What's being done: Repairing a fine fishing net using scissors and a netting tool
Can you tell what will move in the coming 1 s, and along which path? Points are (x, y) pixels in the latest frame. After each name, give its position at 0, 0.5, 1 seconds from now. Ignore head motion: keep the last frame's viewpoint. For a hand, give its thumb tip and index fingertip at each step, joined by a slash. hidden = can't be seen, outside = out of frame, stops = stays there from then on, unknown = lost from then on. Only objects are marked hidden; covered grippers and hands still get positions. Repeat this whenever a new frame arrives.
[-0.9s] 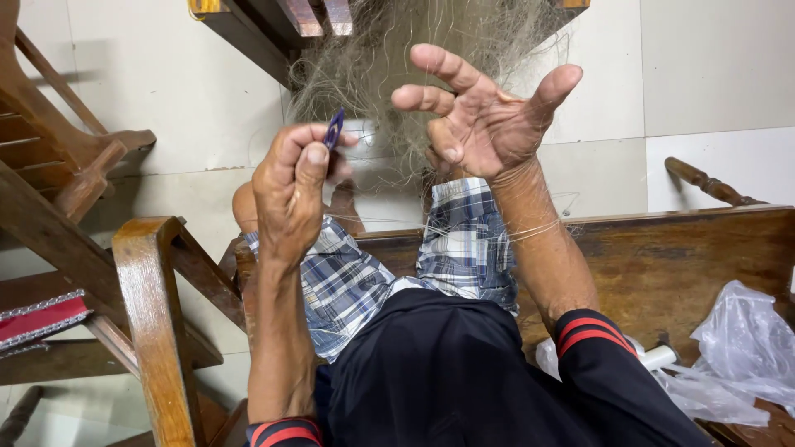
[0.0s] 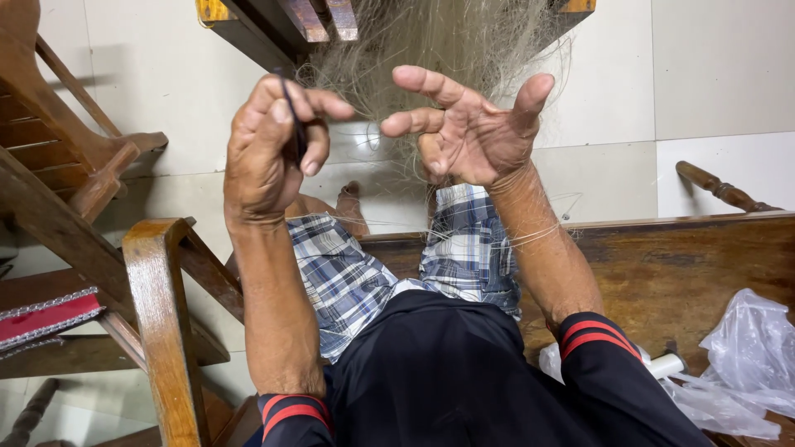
blue netting needle: (292, 114) (267, 121) (271, 123)
left hand: (288, 104)/(303, 117) (257, 117)/(279, 122) (263, 117)/(283, 124)
right hand: (548, 81)/(397, 75) (540, 84)/(402, 76) (548, 86)/(403, 94)

